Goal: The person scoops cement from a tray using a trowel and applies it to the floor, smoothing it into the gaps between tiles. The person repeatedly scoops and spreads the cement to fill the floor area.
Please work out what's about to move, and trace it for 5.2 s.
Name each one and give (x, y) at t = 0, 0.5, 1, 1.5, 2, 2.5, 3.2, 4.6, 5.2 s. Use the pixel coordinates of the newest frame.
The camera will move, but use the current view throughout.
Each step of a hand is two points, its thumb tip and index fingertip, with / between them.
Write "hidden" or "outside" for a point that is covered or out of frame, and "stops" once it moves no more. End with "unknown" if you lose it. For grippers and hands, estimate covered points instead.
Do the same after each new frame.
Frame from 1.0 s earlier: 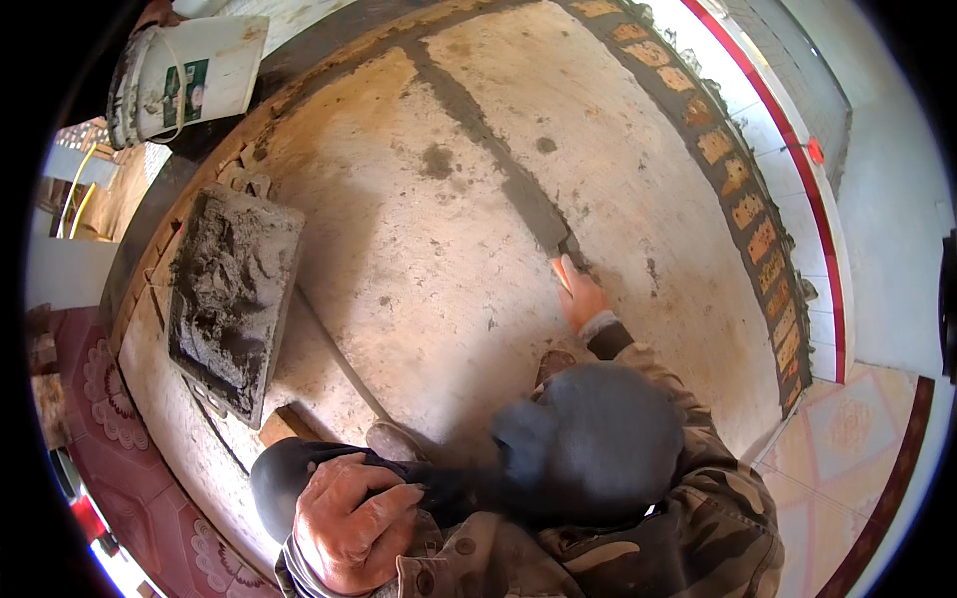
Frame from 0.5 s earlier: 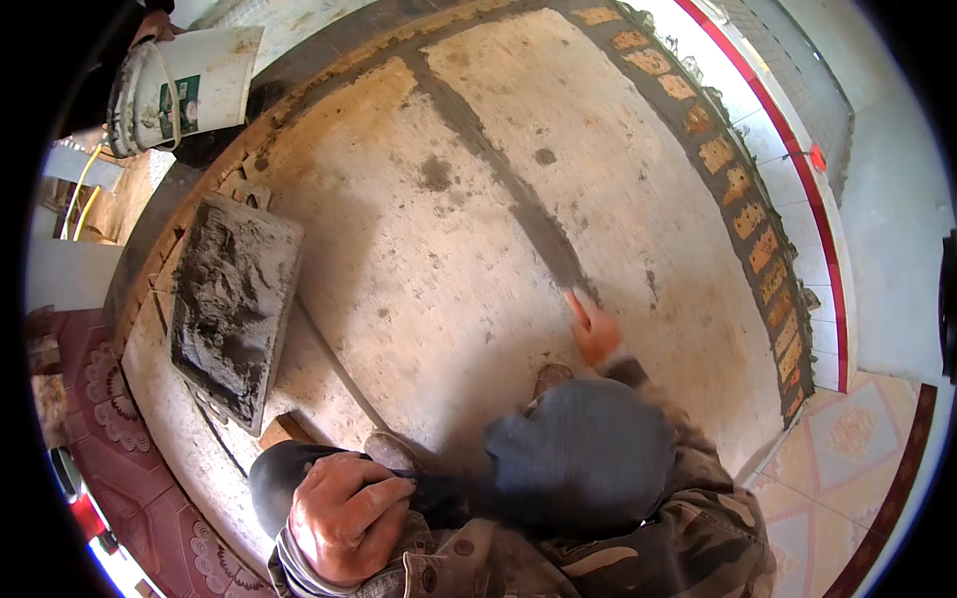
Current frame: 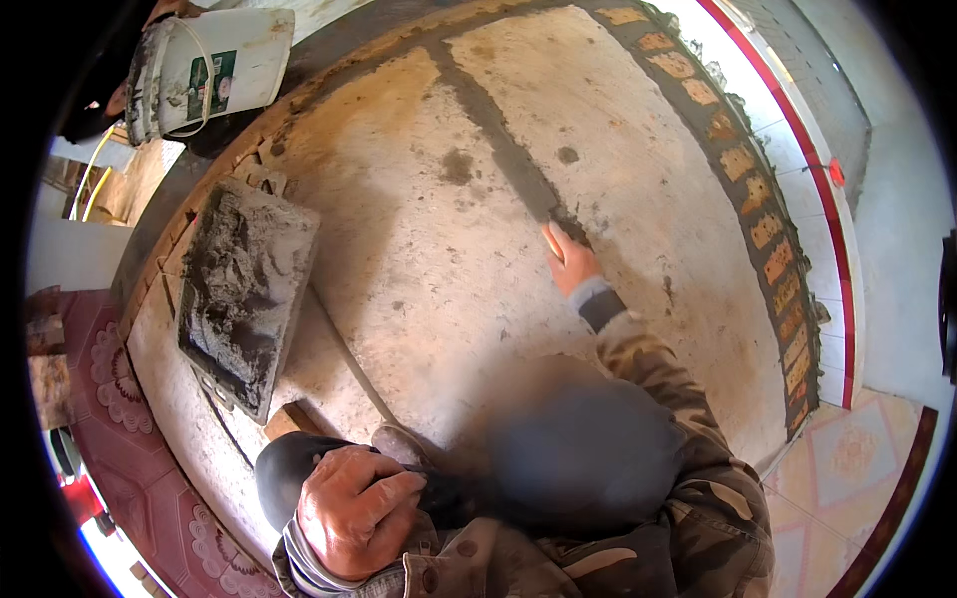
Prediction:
metal trowel with wooden handle: (534, 194) (608, 319) (522, 243) (512, 249) (291, 248) (245, 341) (218, 369) (622, 404) (641, 411)
left hand: (408, 502)/(415, 483) (412, 500)/(422, 487) (404, 483)/(410, 471) (413, 449)/(426, 430) (373, 575)/(364, 550) outside/(277, 593) outside (286, 479)/(307, 471) (435, 405)/(437, 407)
right hand: (549, 255)/(552, 224) (608, 381)/(615, 358) (545, 313)/(547, 283) (543, 326)/(553, 296) (333, 236)/(351, 219) (275, 353)/(286, 344) (229, 372)/(256, 381) (632, 449)/(629, 457) (663, 455)/(669, 447)

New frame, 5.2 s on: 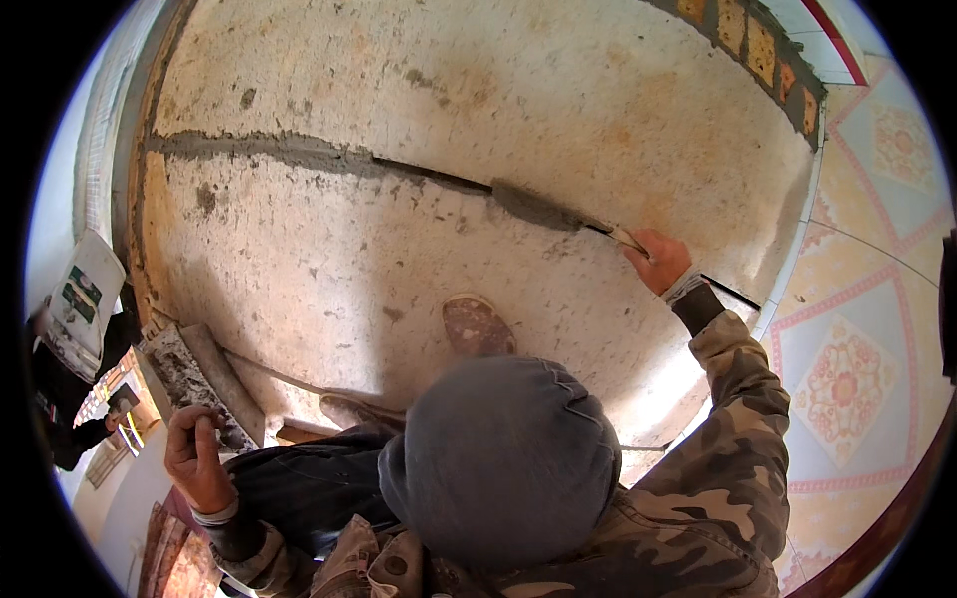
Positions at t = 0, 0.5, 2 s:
metal trowel with wooden handle: (555, 214) (546, 211) (636, 243)
left hand: (202, 419)/(209, 417) (211, 419)/(216, 415) (226, 393)/(231, 391)
right hand: (624, 251)/(629, 235) (603, 243)/(609, 231) (681, 280)/(688, 270)

